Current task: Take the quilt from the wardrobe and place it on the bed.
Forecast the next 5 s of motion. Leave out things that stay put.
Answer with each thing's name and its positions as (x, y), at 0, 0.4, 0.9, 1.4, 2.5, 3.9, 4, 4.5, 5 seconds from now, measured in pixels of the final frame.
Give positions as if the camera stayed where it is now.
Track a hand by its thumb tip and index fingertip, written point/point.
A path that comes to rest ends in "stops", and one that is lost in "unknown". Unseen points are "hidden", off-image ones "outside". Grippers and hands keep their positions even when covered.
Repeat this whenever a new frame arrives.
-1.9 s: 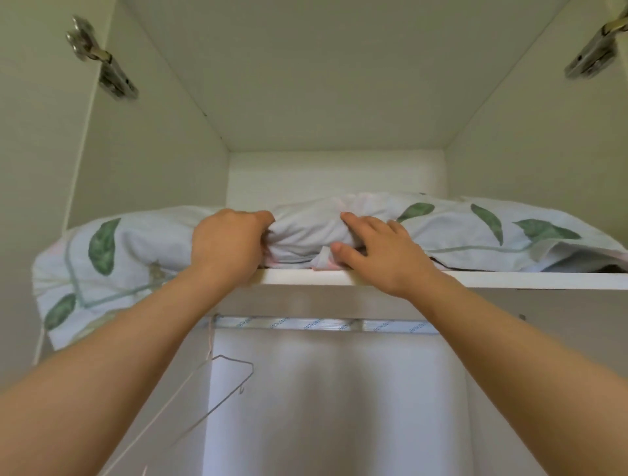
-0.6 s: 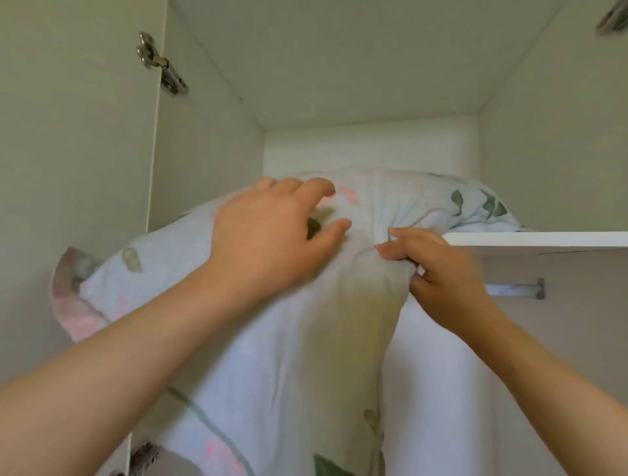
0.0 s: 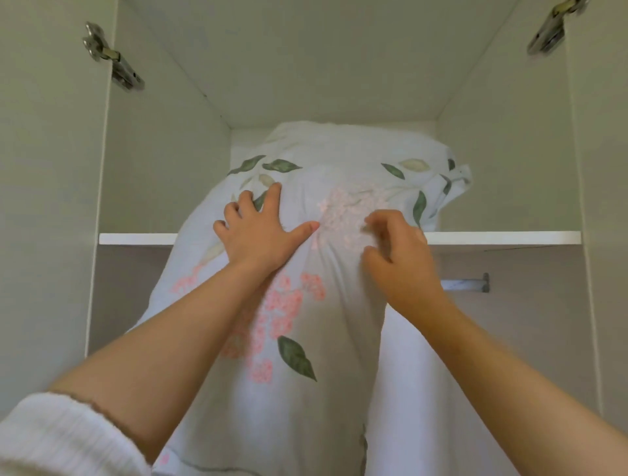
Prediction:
floral pillow (quilt): (294, 294) (298, 289) (299, 268) (292, 293) outside hidden hidden hidden hidden
white wardrobe door: (47, 206) (47, 206) (47, 206) (47, 206) (47, 206) (47, 206) (47, 206) outside outside
left hand: (314, 219)/(274, 182) (290, 193)/(240, 173) (274, 176)/(244, 149) (288, 204)/(240, 153) outside unknown
right hand: (372, 244)/(361, 214) (346, 198)/(402, 178) (377, 187)/(410, 191) (355, 222)/(367, 219) outside unknown

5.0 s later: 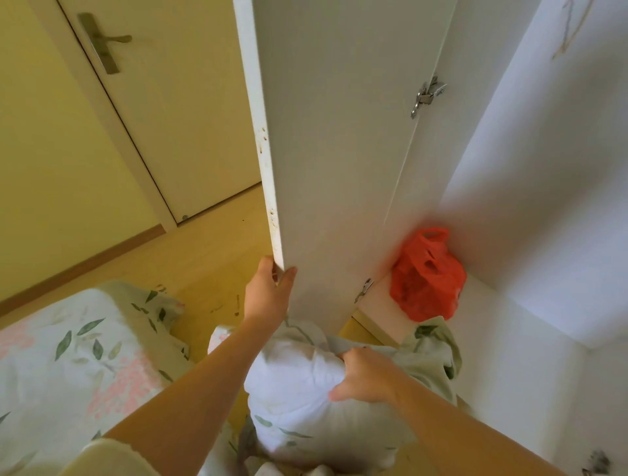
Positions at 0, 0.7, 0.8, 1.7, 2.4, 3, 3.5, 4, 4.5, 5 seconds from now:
floral pillow (quilt): (329, 398) outside outside (560, 417) (566, 397) (547, 425) outside outside outside outside
white wardrobe door: (339, 152) (521, 187) (551, 183) outside outside outside stops
left hand: (292, 263)/(282, 274) (480, 323)/(450, 315) (506, 338)/(475, 317) outside outside (546, 403)/(583, 360) (614, 455)/outside outside outside outside
right hand: (329, 392)/(341, 374) outside/(464, 421) outside/(488, 436) (565, 399)/(564, 385) (571, 377)/(588, 372) (577, 407)/(578, 394) outside outside outside outside

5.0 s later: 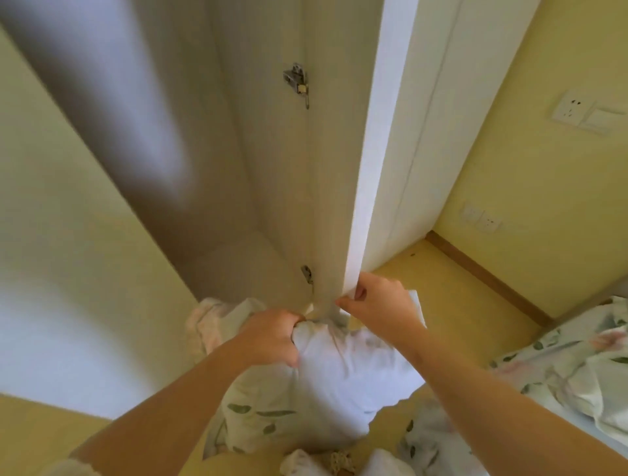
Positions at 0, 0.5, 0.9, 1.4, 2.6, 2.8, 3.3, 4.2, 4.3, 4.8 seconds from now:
floral pillow (quilt): (309, 383) (188, 408) (120, 356) (55, 258) (86, 273) (104, 305) (141, 373) outside outside hidden
white wardrobe door: (353, 147) (206, 109) (175, 44) outside outside outside outside hidden hidden hidden
left hand: (299, 365)/(304, 345) (189, 365)/(187, 337) (112, 301)/(109, 280) (12, 177)/(14, 161) (48, 207)/(28, 197) (90, 250)/(76, 237) (112, 349)/(91, 341) outside unknown
right hand: (335, 294)/(354, 298) (169, 248)/(192, 258) (77, 159)/(65, 123) (42, 97)/outside (37, 172)/outside (112, 273)/(75, 210) (106, 338)/(111, 332) outside outside unknown

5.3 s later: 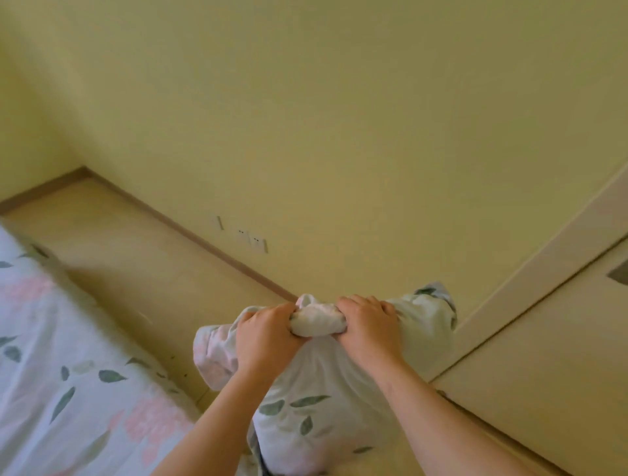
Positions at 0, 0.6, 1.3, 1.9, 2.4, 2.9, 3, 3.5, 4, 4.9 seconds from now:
floral pillow (quilt): (319, 378) (249, 224) (136, 196) (36, 155) outside outside outside outside outside outside
left hand: (315, 314)/(300, 307) (232, 198)/(221, 196) (105, 171)/(92, 171) (11, 137)/(1, 137) outside outside outside outside outside outside
right hand: (334, 314)/(331, 310) (246, 198)/(246, 196) (116, 167)/(119, 164) (23, 134)/(26, 132) outside outside outside outside outside outside

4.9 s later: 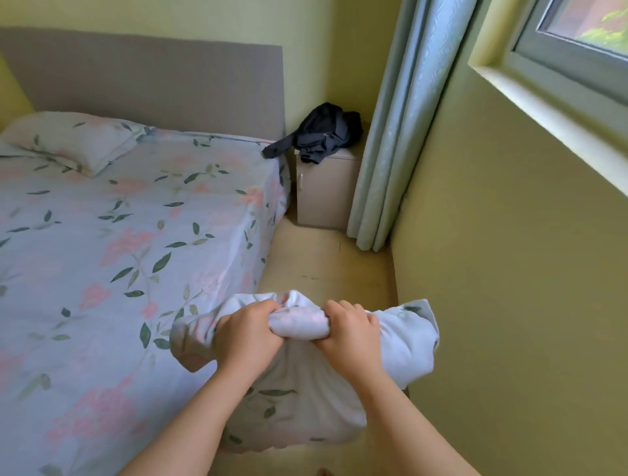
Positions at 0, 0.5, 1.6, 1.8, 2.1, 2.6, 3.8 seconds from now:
floral pillow (quilt): (299, 368) (293, 218) (255, 69) (239, 66) (214, 63) (200, 98) (202, 129)
left hand: (276, 313)/(274, 320) (275, 195)/(271, 193) (242, 47)/(234, 45) (218, 42)/(214, 35) (189, 36)/(184, 34) (183, 95)/(180, 95) (185, 130)/(181, 132)
right hand: (314, 322)/(323, 321) (299, 186)/(303, 184) (249, 47)/(249, 44) (227, 41)/(228, 39) (204, 36)/(203, 33) (203, 99)/(194, 90) (201, 119)/(199, 119)

